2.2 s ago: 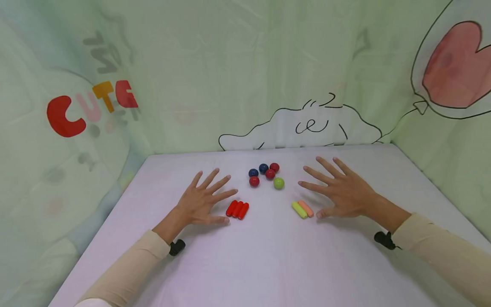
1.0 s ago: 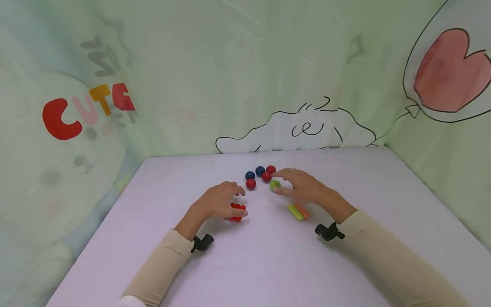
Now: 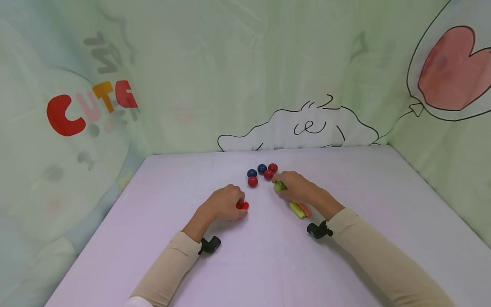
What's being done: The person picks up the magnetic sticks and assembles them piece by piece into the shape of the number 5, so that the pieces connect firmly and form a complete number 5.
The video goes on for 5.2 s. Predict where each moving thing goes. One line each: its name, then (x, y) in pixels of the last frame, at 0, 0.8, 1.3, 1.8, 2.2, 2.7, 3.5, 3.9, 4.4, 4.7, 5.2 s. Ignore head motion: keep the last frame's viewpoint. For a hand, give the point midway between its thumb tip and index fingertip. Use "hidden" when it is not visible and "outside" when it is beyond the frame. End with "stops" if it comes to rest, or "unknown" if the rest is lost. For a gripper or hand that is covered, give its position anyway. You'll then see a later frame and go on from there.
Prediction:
green magnetic ball: (279, 186) (280, 194) (279, 200) stops
red magnetic stick: (242, 206) (248, 202) (254, 202) (261, 201) stops
left hand: (254, 209) (259, 205) (266, 204) (273, 204) (276, 204) (272, 202) (260, 174) (263, 175) (268, 180) (269, 185) (267, 188)
right hand: (286, 188) (288, 195) (288, 202) stops

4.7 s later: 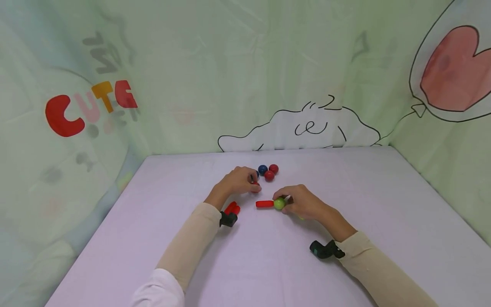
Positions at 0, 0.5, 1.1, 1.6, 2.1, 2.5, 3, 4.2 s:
red magnetic ball: (255, 184) (252, 187) (250, 197) (251, 199) (251, 202) stops
left hand: (270, 186) (268, 190) (265, 197) (268, 201) (269, 205) (268, 206) (268, 204) (251, 200)

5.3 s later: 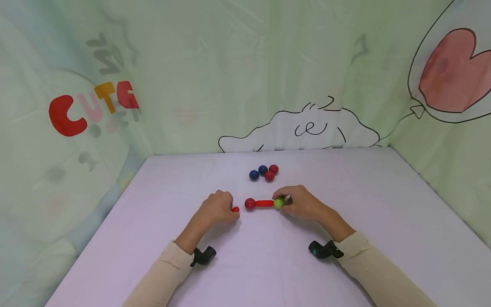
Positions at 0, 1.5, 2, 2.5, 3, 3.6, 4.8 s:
red magnetic stick: (234, 210) (245, 220) (249, 218) stops
left hand: (244, 214) (264, 205) stops
right hand: (287, 205) (287, 205) (287, 205) (287, 204) (287, 204) (285, 194) (279, 179)

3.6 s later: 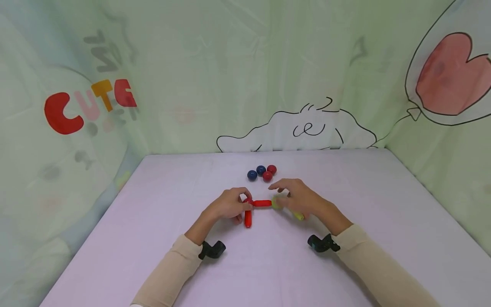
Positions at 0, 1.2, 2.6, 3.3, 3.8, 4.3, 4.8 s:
red magnetic ball: (267, 177) (267, 176) (266, 182) (257, 205) (255, 220) (253, 226) (249, 230)
right hand: (282, 194) (277, 180) (273, 183) (264, 208) (263, 224) (261, 231) (256, 236)

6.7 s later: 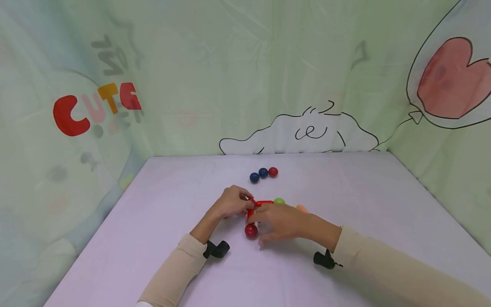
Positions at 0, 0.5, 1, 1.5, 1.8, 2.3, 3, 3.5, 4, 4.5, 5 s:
yellow magnetic stick: (298, 213) (298, 213) (298, 213) (297, 213) (296, 213) (293, 213) (279, 217) (265, 227) (263, 228) stops
right hand: (265, 234) (287, 217) (307, 216) (307, 216) (304, 217) (300, 215) (287, 220) (271, 230) stops

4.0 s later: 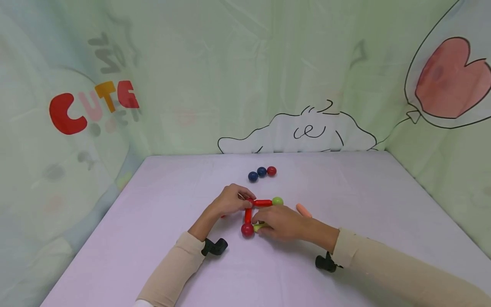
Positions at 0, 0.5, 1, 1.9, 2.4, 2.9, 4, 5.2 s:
red magnetic ball: (272, 171) (272, 171) (272, 171) (272, 171) (272, 171) (271, 172) (281, 177) (282, 201)
right hand: (266, 231) (265, 231) (267, 229) (280, 198) (286, 180) (282, 175) (288, 180) (285, 205)

